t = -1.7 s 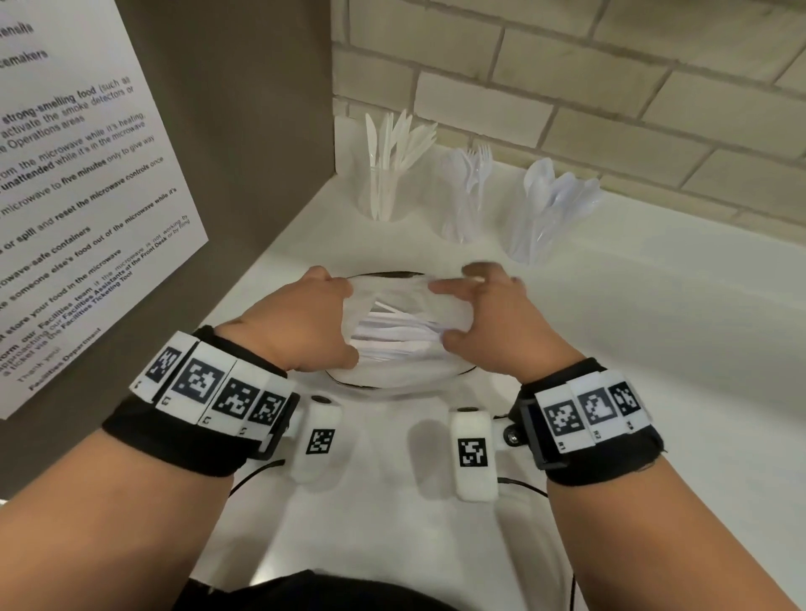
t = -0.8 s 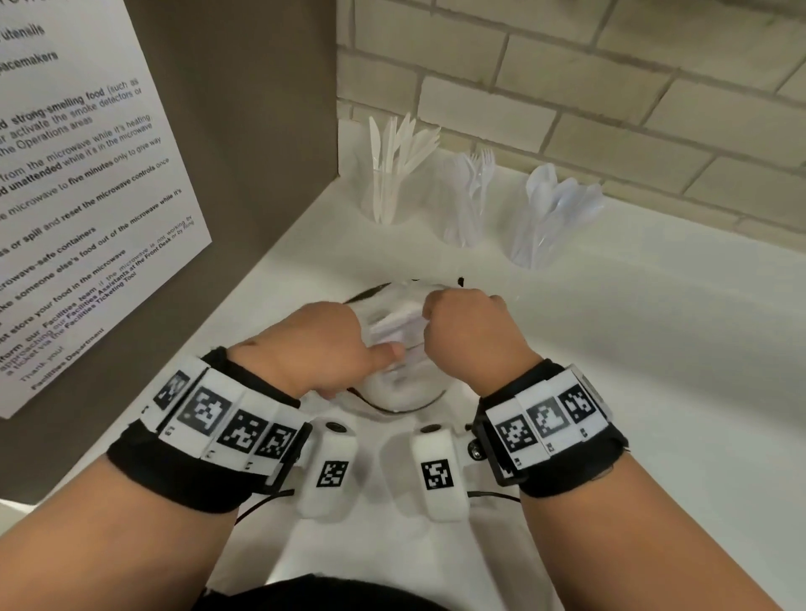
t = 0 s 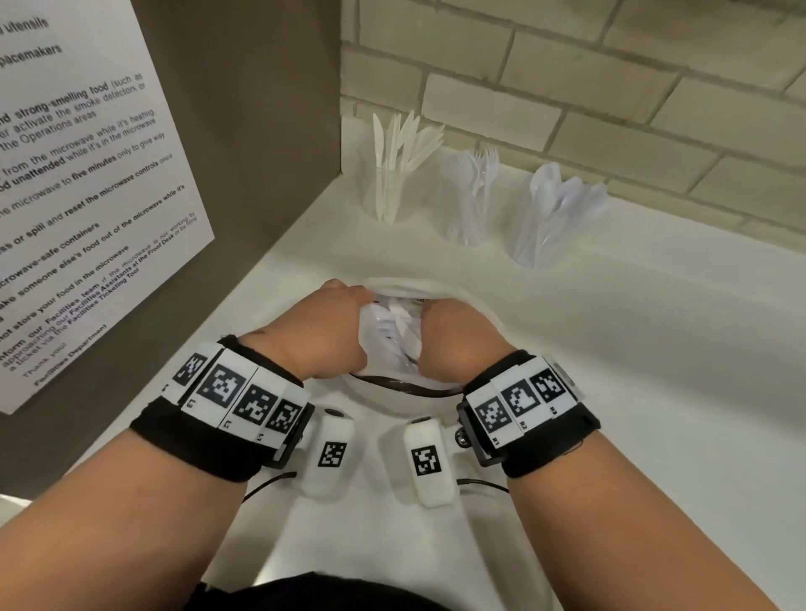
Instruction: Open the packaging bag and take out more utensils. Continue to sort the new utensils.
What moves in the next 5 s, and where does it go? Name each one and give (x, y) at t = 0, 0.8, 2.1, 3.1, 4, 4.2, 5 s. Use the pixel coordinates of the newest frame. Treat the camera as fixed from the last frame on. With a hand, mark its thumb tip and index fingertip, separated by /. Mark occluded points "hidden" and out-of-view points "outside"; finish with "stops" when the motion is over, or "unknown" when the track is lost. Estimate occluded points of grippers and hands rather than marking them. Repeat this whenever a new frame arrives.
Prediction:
translucent plastic zip bag: (403, 338) (409, 346) (402, 354) (426, 324) stops
bunch of white plastic cutlery with spoons: (398, 328) (391, 336) (432, 265) (486, 145) (395, 218) (400, 232) (371, 197)
left hand: (356, 356)/(378, 297) (340, 331)/(362, 319) (334, 325)/(360, 305) (400, 246)/(429, 251) (434, 187)/(404, 102) (453, 223)/(429, 160) (432, 239)/(444, 234)
right hand: (408, 348)/(423, 335) (401, 357)/(399, 310) (407, 278)/(407, 277) (440, 148)/(457, 153) (356, 313)/(363, 293) (364, 322)/(367, 298) (367, 307)/(360, 292)

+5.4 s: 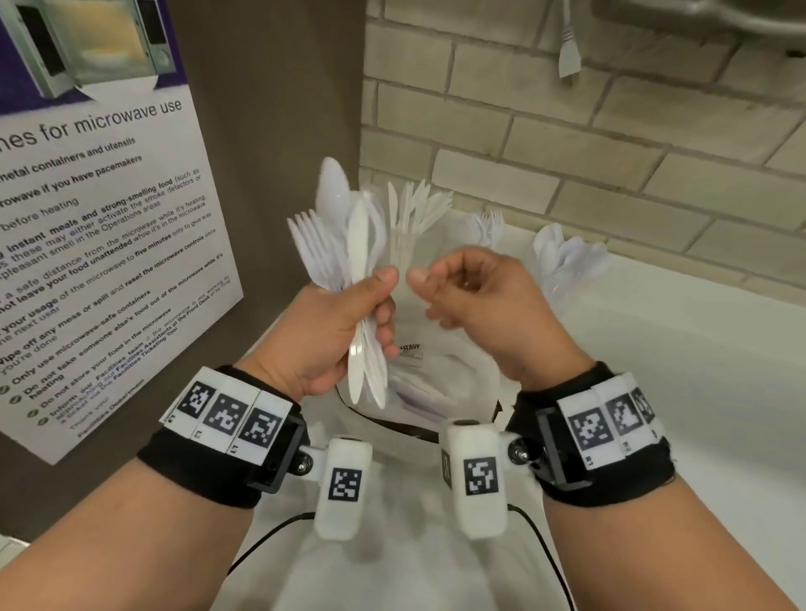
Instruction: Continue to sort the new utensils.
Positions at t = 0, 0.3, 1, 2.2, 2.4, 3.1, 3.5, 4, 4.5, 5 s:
bunch of white plastic cutlery with spoons: (353, 280) (378, 305) (390, 323) (382, 327) (379, 333) (383, 334) (383, 335) (388, 344) (389, 343) (345, 313)
small bunch of white plastic knives: hidden hidden (408, 316) (458, 281) (464, 284) (452, 281) (446, 296) (462, 292) (451, 298) (477, 309)
left hand: (395, 275)/(391, 294) (412, 288)/(422, 307) (414, 308)/(437, 314) (409, 311)/(437, 309) (408, 319)/(437, 317) (411, 312)/(424, 323) (412, 320)/(424, 313) (427, 339)/(429, 347) (437, 340)/(440, 345) (383, 302)/(376, 307)
right hand: (406, 278)/(424, 282) (397, 259)/(410, 249) (417, 259)/(411, 257) (416, 265)/(416, 259) (436, 254)/(435, 257) (399, 279)/(411, 282) (395, 300)/(413, 304) (419, 259)/(425, 228) (411, 265)/(396, 258) (421, 319)/(430, 317)

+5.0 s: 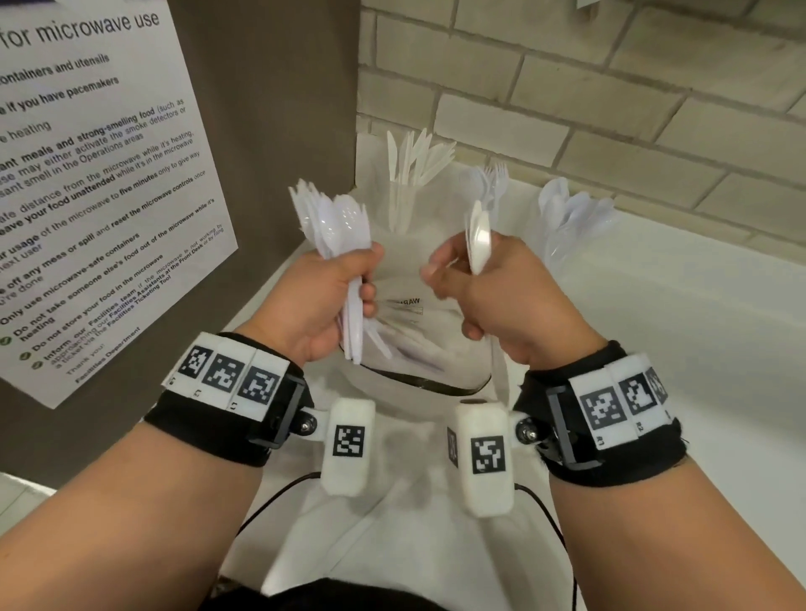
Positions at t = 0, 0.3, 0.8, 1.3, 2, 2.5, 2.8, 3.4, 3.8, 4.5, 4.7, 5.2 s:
bunch of white plastic cutlery with spoons: (345, 262) (328, 268) (367, 296) (350, 277) (352, 261) (347, 262) (350, 270) (381, 278) (391, 300) (377, 293) (383, 291) (389, 293)
small bunch of white plastic knives: (480, 262) (418, 407) (402, 430) (412, 451) (497, 120) (430, 132) (409, 176) stops
small bunch of white plastic forks: hidden hidden hidden hidden hidden hidden hidden hidden (421, 294) (471, 262) (445, 223) (435, 239)
left hand: (384, 251)/(376, 256) (372, 253)/(365, 261) (411, 291)/(407, 295) (393, 267)/(388, 272) (392, 252)/(385, 254) (384, 251)/(380, 254) (384, 255)/(384, 256) (412, 256)/(432, 266) (419, 272)/(447, 286) (409, 282)/(414, 295) (417, 279)/(416, 276) (427, 279)/(416, 253)
right hand: (424, 268)/(433, 266) (403, 462)/(391, 457) (397, 489)/(414, 499) (402, 505)/(406, 468) (476, 86)/(473, 95) (405, 100)/(409, 106) (420, 123)/(441, 120) (408, 210)/(413, 227) (441, 243)/(440, 252) (480, 215)/(484, 211) (382, 231)/(415, 210) (401, 245)/(403, 231)

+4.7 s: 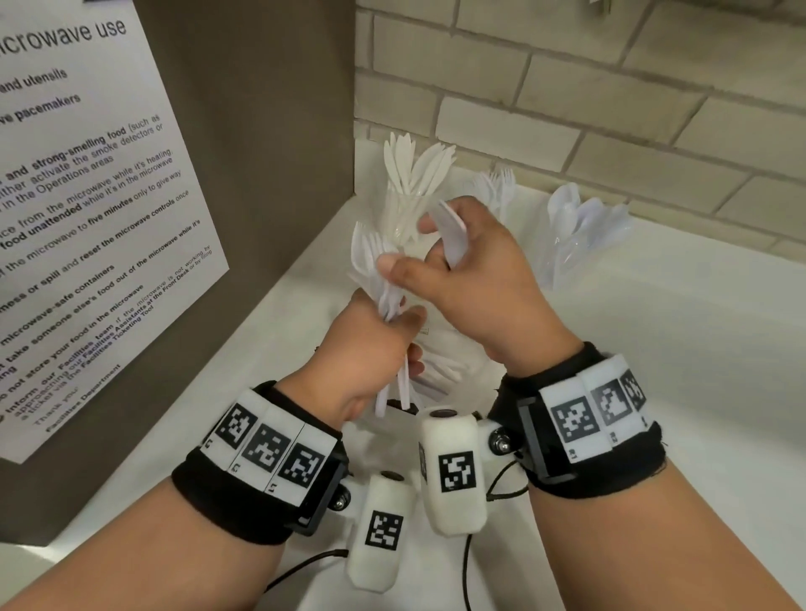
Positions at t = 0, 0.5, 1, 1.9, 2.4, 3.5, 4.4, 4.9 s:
bunch of white plastic cutlery with spoons: (385, 315) (392, 319) (386, 317) (386, 311) (392, 318) (400, 356) (400, 340) (383, 307)
small bunch of white plastic forks: (452, 246) (441, 261) (423, 268) (421, 312) (454, 282) (491, 224) (558, 175) (548, 113)
left hand: (421, 302)/(420, 298) (432, 303)/(420, 274) (427, 302)/(411, 277) (385, 269)/(416, 270) (408, 289)/(425, 280) (437, 340)/(434, 322) (442, 312)/(446, 308) (415, 273)/(428, 270)
right hand: (383, 256)/(419, 231) (403, 268)/(406, 253) (364, 273)/(395, 249) (413, 267)/(395, 265) (450, 241)/(433, 224) (445, 196)/(469, 176) (529, 162)/(534, 138) (530, 106)/(554, 88)

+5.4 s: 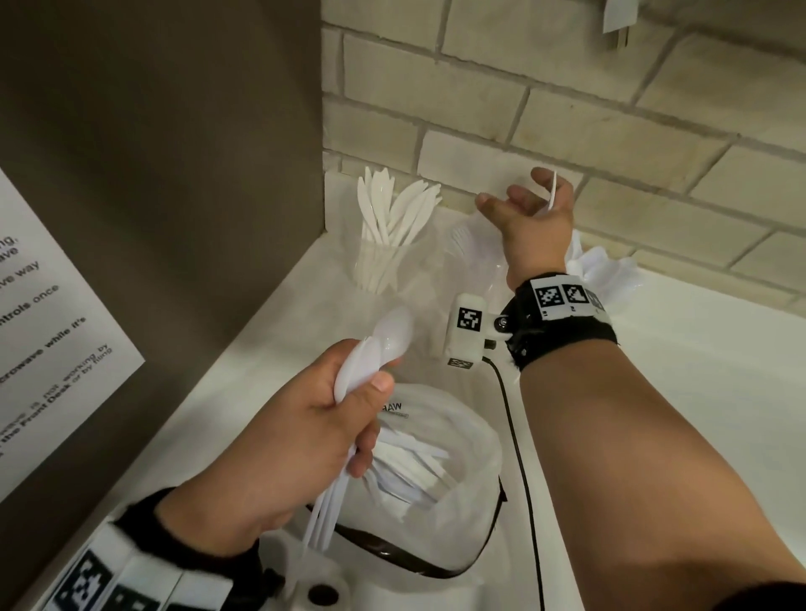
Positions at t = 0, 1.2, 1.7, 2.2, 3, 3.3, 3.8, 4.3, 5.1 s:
translucent plastic zip bag: (416, 481) (416, 481) (416, 481) (416, 481) (416, 481) (416, 481) (416, 481) (383, 488) (378, 495)
bunch of white plastic cutlery with spoons: (353, 416) (374, 486) outside (380, 597) (645, 256) (578, 287) (613, 401) stops
bunch of mixed white plastic cutlery: (407, 466) (407, 466) (407, 466) (407, 466) (407, 466) (407, 466) (407, 466) (360, 475) (364, 473)
left hand: (386, 373)/(407, 357) (404, 361)/(427, 391) (456, 432)/(459, 465) (452, 432)/(440, 383) (369, 412)/(373, 409) (364, 415)/(368, 417) (377, 446)/(382, 446) (340, 496)/(301, 507) (304, 528)/(340, 420)
right hand: (483, 191)/(529, 174) (417, 281)/(400, 268) (428, 362)/(401, 353) (403, 394)/(383, 396) (715, 211)/(681, 197) (595, 277)/(586, 265) (481, 323)/(453, 319) (363, 518)/(384, 459) (381, 521)/(373, 482)

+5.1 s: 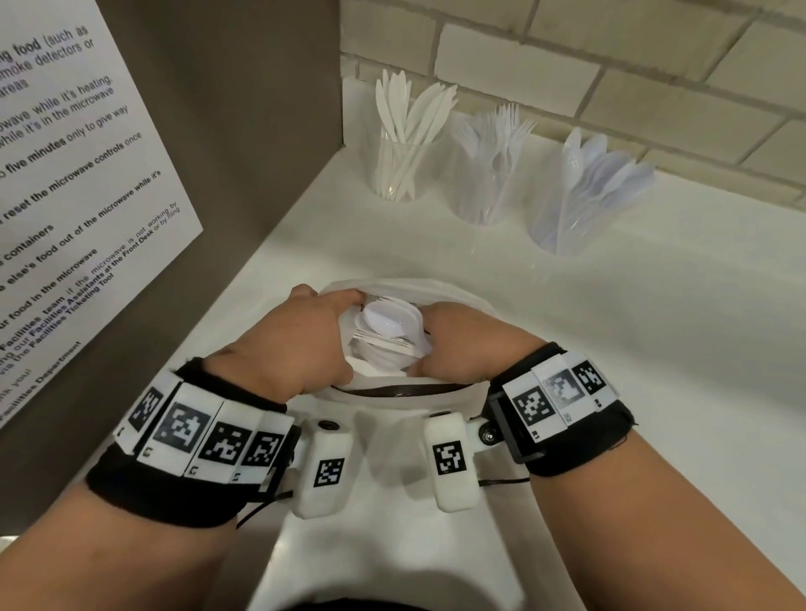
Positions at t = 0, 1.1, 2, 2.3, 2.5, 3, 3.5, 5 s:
bunch of mixed white plastic cutlery: (390, 334) (439, 272) (424, 208) (379, 270) (356, 238) (323, 221) (383, 288) (369, 258)
left hand: (343, 370)/(368, 293) (354, 354)/(370, 300) (362, 162)/(398, 190) (433, 255)/(426, 229) (409, 213)/(407, 204) (378, 221)/(393, 251) (425, 308)/(425, 314) (393, 267)/(367, 263)
right hand: (406, 366)/(398, 343) (417, 286)/(410, 284) (379, 243)/(373, 240) (352, 331)/(343, 324) (331, 330)/(348, 336) (382, 296)/(404, 293) (402, 188)/(382, 200) (379, 196)/(439, 221)

